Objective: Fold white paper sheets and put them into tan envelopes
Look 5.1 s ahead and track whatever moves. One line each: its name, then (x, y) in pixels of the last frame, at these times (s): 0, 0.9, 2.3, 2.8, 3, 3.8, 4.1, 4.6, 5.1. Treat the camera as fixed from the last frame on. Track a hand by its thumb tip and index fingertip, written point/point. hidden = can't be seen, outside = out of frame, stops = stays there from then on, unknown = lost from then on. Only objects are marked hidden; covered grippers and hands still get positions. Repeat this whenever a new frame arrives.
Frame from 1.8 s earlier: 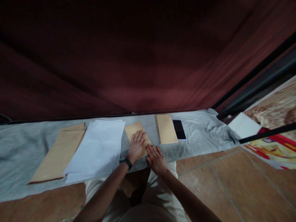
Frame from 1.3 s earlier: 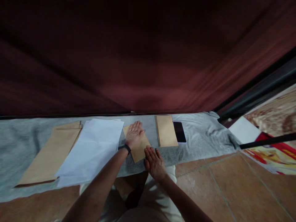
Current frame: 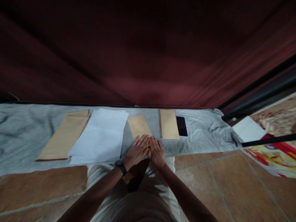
left hand: (147, 149)/(151, 140) (146, 156)/(149, 145) (142, 161)/(143, 147) (142, 160)/(143, 148) (142, 160)/(142, 147) (142, 160)/(143, 147) (142, 160)/(143, 147) (142, 159)/(143, 147) (143, 152)/(145, 141)
right hand: (150, 149)/(149, 140) (149, 151)/(148, 141) (151, 152)/(150, 143) (149, 146)/(149, 138) (147, 141)/(147, 134) (139, 128)/(141, 121) (137, 130)/(139, 123) (145, 145)/(144, 136) (146, 146)/(145, 137)

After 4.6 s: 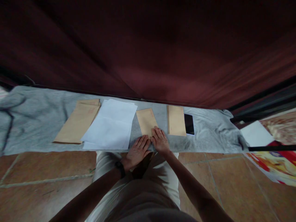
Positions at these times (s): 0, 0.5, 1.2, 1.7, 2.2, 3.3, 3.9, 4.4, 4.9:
left hand: (149, 151)/(151, 141) (150, 144)/(152, 135) (149, 132)/(148, 122) (148, 126)/(144, 118) (150, 129)/(151, 121) (152, 132)/(154, 124) (150, 143)/(152, 134) (145, 143)/(146, 135) (143, 146)/(149, 137)
right hand: (152, 138)/(152, 130) (153, 139)/(152, 131) (153, 139)/(153, 131) (154, 138)/(155, 130) (153, 138)/(155, 130) (153, 138)/(155, 130) (154, 138)/(155, 130) (160, 136)/(159, 130) (159, 135)/(158, 133)

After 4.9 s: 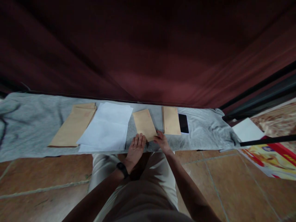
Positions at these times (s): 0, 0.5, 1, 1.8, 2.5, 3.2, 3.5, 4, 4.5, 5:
tan envelope: (145, 125) (150, 122) (150, 125) (153, 127) (152, 125) (151, 126) (161, 119) (171, 119) stops
left hand: (139, 146)/(145, 137) (140, 144)/(145, 135) (143, 137)/(139, 130) (146, 139)/(145, 131) (145, 138)/(144, 134) (147, 137)/(143, 136) (155, 132)/(153, 131) (169, 127)/(165, 127) unknown
right hand: (155, 135)/(154, 133) (157, 137)/(158, 136) (156, 137)/(158, 137) unknown

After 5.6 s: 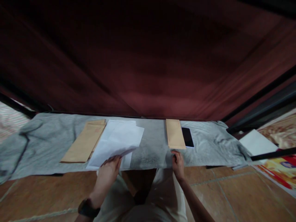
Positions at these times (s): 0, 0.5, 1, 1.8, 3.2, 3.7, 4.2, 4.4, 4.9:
white paper sheet: (120, 146) (148, 151) (154, 151) (149, 151) (150, 144) stops
left hand: (120, 161)/(121, 159) (154, 166)/(155, 157) (135, 150)/(138, 144) (130, 147)/(131, 144) (149, 143)/(146, 136) (145, 143)/(141, 135) stops
right hand: (174, 157)/(171, 153) (161, 153)/(160, 153) (166, 156)/(165, 157) (161, 151)/(161, 152) (150, 147)/(150, 140) (155, 138)/(157, 132) (144, 136)/(142, 131) (147, 132)/(147, 125) (151, 148)/(151, 140)

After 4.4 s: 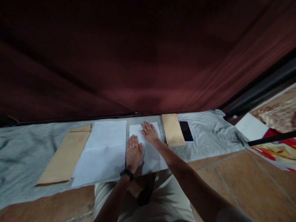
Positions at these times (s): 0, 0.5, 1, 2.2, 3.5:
left hand: (140, 145)/(136, 136) (141, 146)/(137, 136) (147, 155)/(146, 145) (150, 163)/(150, 150) (137, 174)/(143, 170)
right hand: (142, 132)/(141, 124) (149, 150)/(148, 141) (154, 156)/(153, 147) (151, 158)/(149, 149) (166, 163)/(162, 162)

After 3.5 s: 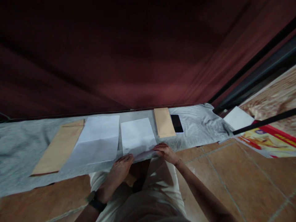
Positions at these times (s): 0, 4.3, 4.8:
stack of tan envelopes: (59, 147) hidden (97, 135)

